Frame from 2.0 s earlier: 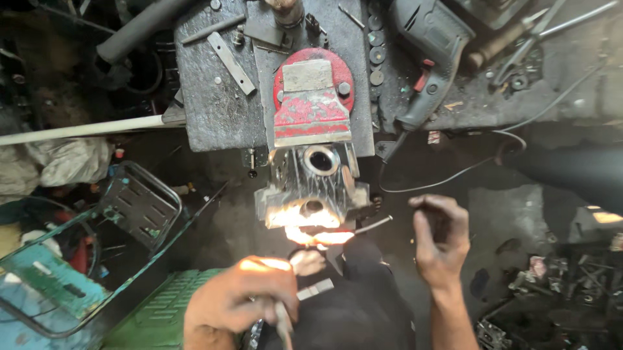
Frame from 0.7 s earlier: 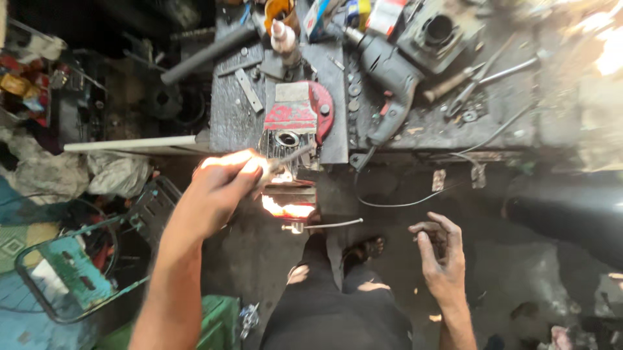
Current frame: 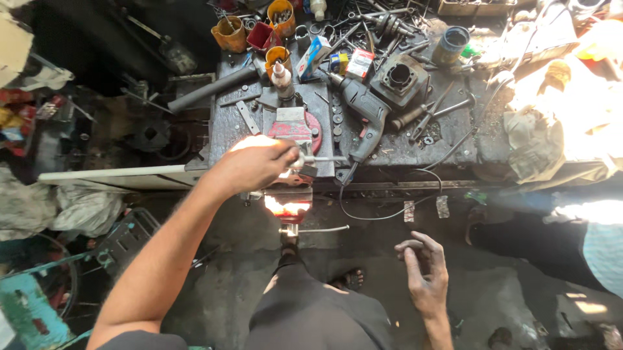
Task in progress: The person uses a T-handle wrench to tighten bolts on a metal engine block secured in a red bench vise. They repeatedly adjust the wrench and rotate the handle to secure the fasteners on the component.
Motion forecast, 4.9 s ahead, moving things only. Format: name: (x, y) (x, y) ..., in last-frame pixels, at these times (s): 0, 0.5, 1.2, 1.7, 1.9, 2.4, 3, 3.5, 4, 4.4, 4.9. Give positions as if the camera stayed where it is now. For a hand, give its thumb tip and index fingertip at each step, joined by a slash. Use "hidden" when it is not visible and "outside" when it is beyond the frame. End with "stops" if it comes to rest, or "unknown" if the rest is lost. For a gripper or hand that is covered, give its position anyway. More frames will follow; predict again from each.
metal T-handle tap wrench: (297, 159) (293, 170) (257, 165) (267, 159) (278, 162) (282, 162) (291, 181) (282, 176) (272, 170) (266, 158) (291, 164)
left hand: (295, 153)/(293, 153) (285, 171)/(297, 168) (255, 169)/(282, 162) (265, 194)/(267, 166) (273, 180)/(275, 162) (278, 157)/(298, 147) (330, 160)/(320, 163) (290, 180)/(289, 167) (267, 212)/(276, 174) (240, 158)/(279, 150) (308, 133)/(314, 144)
right hand: (407, 250)/(414, 231) (331, 208)/(339, 200) (242, 189)/(244, 205) (282, 140)/(277, 126) (304, 139)/(304, 132) (303, 182)/(305, 166) (292, 199)/(299, 185) (253, 182)/(286, 167) (286, 149)/(291, 147) (293, 171)/(300, 174) (297, 186)/(286, 170)

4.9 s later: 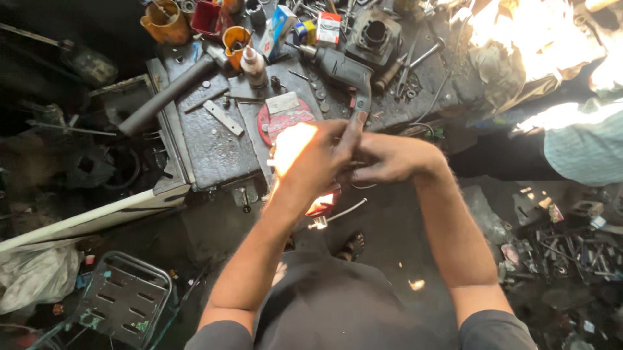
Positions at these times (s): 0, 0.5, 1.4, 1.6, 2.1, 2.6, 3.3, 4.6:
metal T-handle tap wrench: (349, 163) (327, 174) (329, 166) (321, 170) (320, 152) (326, 163) (325, 163) (329, 156)
left hand: (364, 127)/(360, 135) (367, 129)/(366, 125) (294, 183)/(299, 161) (279, 166)/(279, 154) (342, 112)/(335, 76) (310, 197)/(308, 177) (306, 117)/(325, 103) (315, 185)/(322, 142)
right hand: (349, 182)/(328, 169) (316, 188)/(337, 145) (383, 144)/(380, 137) (377, 155)/(375, 151) (309, 191)/(319, 200) (344, 108)/(348, 112) (326, 177)/(332, 175) (333, 167)/(329, 131)

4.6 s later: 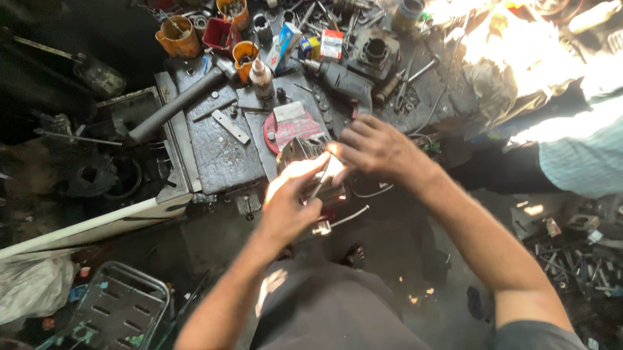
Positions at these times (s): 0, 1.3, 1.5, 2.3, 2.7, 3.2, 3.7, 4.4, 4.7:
metal T-handle tap wrench: (330, 167) (343, 179) (343, 180) (343, 171) (348, 172) (334, 178) stops
left hand: (317, 196)/(324, 155) (353, 208)/(341, 167) (349, 221)/(351, 187) (321, 169)/(367, 171) (340, 115)/(348, 120) (346, 111)/(353, 94) (314, 206)/(323, 174) (313, 173)/(340, 167) (318, 112)/(326, 108)
right hand: (334, 179)/(330, 145) (356, 187)/(342, 157) (348, 170)/(342, 157) (341, 186)/(363, 183) (340, 184)/(331, 152) (335, 184)/(333, 170) (327, 188)/(346, 159) (344, 182)/(355, 154) (321, 189)/(313, 150)

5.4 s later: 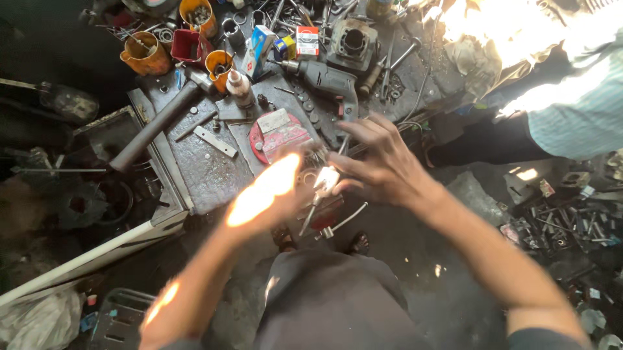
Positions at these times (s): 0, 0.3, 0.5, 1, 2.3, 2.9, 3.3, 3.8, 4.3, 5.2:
metal T-handle tap wrench: (326, 181) (324, 181) (316, 180) (326, 187) (315, 172) (309, 172) (317, 175) (329, 167) (334, 167) (333, 193)
left hand: (322, 193)/(325, 151) (289, 209)/(330, 168) (270, 174)/(335, 161) (328, 118)/(332, 102) (304, 199)/(312, 151) (303, 169)/(304, 168) (312, 161)/(313, 163) (323, 154)/(322, 151) (339, 146)/(337, 146) (338, 195)/(304, 157)
right hand: (340, 187)/(339, 161) (328, 180)/(339, 165) (321, 193)/(339, 173) (326, 196)/(320, 162) (325, 178)/(325, 156) (328, 191)/(314, 191) (327, 186)/(317, 181) (332, 179)/(324, 174) (336, 177)/(317, 161) (339, 189)/(312, 174)

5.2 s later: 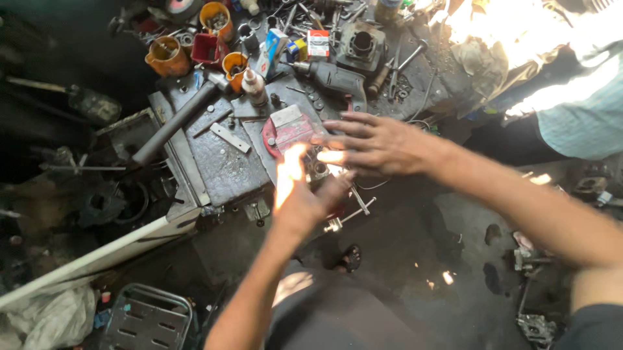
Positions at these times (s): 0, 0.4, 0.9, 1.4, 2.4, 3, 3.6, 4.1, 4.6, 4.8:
metal T-handle tap wrench: (341, 175) (331, 166) (326, 162) (353, 172) (340, 175) (342, 184) (340, 182) (336, 182) (331, 183) (340, 185)
left hand: (345, 176)/(314, 140) (347, 196)/(331, 168) (291, 172)/(327, 157) (344, 102)/(350, 96) (316, 195)/(337, 174) (322, 175)/(333, 159) (348, 125)/(347, 106) (337, 190)/(329, 168) (308, 173)/(349, 179) (316, 189)/(344, 170)
right hand: (347, 173)/(320, 156) (341, 171)/(320, 148) (325, 168)/(344, 151) (343, 180)/(329, 150) (348, 181)/(360, 161) (336, 199)/(341, 153) (336, 190)/(331, 170) (339, 185)/(344, 164) (343, 190)/(353, 180) (341, 201)/(348, 179)

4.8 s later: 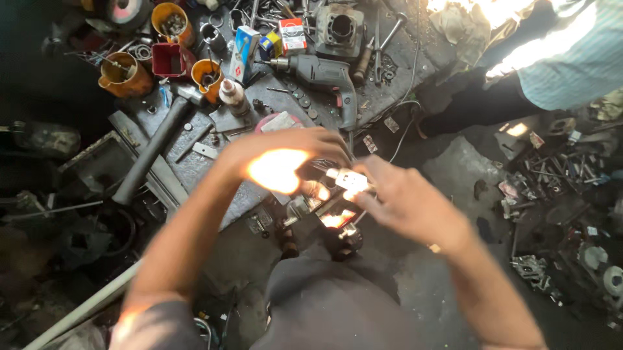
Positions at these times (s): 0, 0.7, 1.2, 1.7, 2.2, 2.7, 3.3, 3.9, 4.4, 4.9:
metal T-handle tap wrench: (351, 181) (336, 179) (337, 169) (350, 177) (323, 180) (318, 181) (318, 186) (329, 168) (328, 160) (329, 157)
left hand: (329, 192)/(356, 166) (317, 126)/(289, 96) (358, 192)/(332, 175) (345, 204)/(348, 176) (303, 196)/(326, 185) (287, 164)/(332, 178) (342, 121)/(343, 105) (367, 199)/(331, 177) (338, 193)/(325, 166) (311, 190)/(316, 152)
right hand: (354, 196)/(356, 170) (347, 190)/(325, 165) (344, 167)/(321, 157) (360, 163)/(353, 145) (338, 180)/(343, 152) (326, 196)/(345, 166) (317, 189)/(317, 153) (329, 150)/(313, 155) (344, 163)/(328, 139) (333, 169)/(339, 136)

